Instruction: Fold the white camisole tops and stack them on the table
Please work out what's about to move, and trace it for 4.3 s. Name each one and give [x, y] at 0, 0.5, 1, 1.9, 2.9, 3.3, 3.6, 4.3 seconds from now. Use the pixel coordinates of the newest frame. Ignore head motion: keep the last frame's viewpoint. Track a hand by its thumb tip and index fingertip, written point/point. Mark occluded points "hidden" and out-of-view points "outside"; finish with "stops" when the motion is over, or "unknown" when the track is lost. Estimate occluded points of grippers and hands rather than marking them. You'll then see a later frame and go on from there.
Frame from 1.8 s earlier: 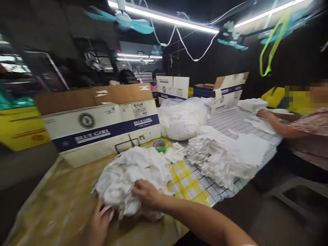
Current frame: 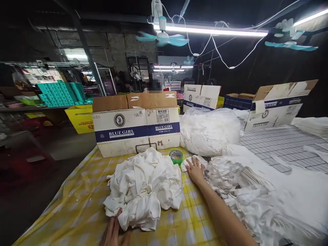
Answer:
loose pile of white camisoles: [146, 186] [147, 184] [147, 183] [145, 180] [145, 183] [145, 182] [143, 182] [137, 190]
green tape roll: [176, 157] [175, 157] [163, 150] [156, 149] [159, 150] [155, 153] stops
right hand: [188, 167]/[187, 161] [178, 161]/[175, 160] [166, 154]/[164, 155] [160, 154]/[158, 155] [162, 151]/[160, 149] [159, 156]/[157, 156] [160, 155]/[157, 152] [168, 200]/[167, 189]

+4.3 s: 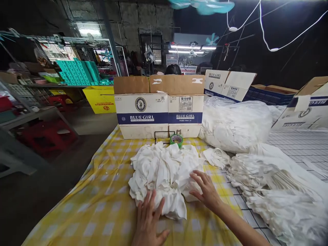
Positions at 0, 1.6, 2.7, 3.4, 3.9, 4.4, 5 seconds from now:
white camisole top: hidden outside [184, 213] [197, 219] [208, 223] [191, 228] outside
left hand: [162, 222]/[163, 196] outside [176, 208]/[176, 198] [156, 198]/[162, 190] [223, 223]/[220, 221] [209, 212]/[208, 200] outside/[227, 228]
right hand: [193, 186]/[191, 176] [260, 212]/[249, 205] [205, 231]/[198, 221] [245, 225]/[256, 242] [235, 204]/[234, 212] outside outside

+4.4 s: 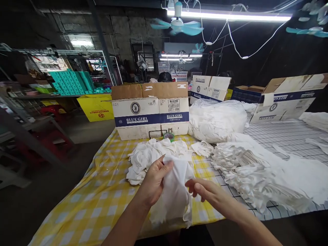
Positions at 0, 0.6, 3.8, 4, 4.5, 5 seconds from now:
loose pile of white camisoles: [156, 157] [156, 157] [180, 161] [182, 160] [184, 152] [185, 150]
white camisole top: [174, 190] [193, 218] [205, 173] stops
left hand: [174, 161]/[177, 160] [193, 198]/[188, 174] [183, 148]/[179, 141] [170, 171]/[169, 152] [168, 152]/[171, 147] [180, 147]/[178, 139]
right hand: [195, 184]/[190, 194] [190, 192]/[198, 202] [200, 139]/[202, 135] [194, 157]/[195, 148] [194, 151]/[191, 147] [201, 142]/[202, 138]

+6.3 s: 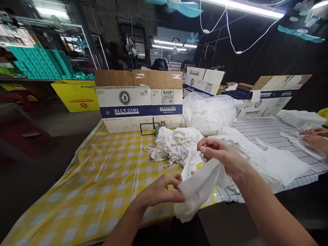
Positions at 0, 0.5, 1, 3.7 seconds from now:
white camisole top: [201, 186] [162, 190] [156, 190] [161, 176]
left hand: [186, 202]/[185, 199] [125, 167]/[128, 171] [139, 185]/[141, 180] [104, 180]/[99, 180]
right hand: [202, 148]/[201, 150] [194, 157]/[199, 162] [171, 177]/[168, 173] [189, 159]/[191, 163]

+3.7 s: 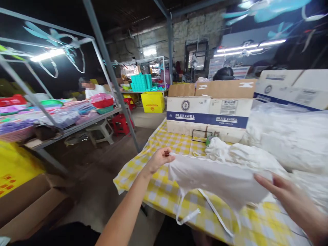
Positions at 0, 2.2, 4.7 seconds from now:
white camisole top: [218, 179] [212, 225] [201, 191]
left hand: [176, 158]/[171, 157] [166, 182]/[165, 186] [176, 132]/[169, 127]

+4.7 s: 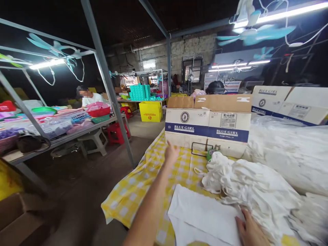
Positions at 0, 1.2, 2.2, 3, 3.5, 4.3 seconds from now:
white camisole top: [205, 220] [209, 221] [214, 226] [208, 223] [206, 223] [203, 221]
left hand: [177, 147]/[169, 141] [166, 143]/[157, 137] [188, 207]/[192, 197] [206, 217]/[208, 206] outside/[250, 245] unknown
right hand: [240, 218]/[243, 211] [246, 228]/[249, 221] [250, 231]/[248, 219] outside outside outside

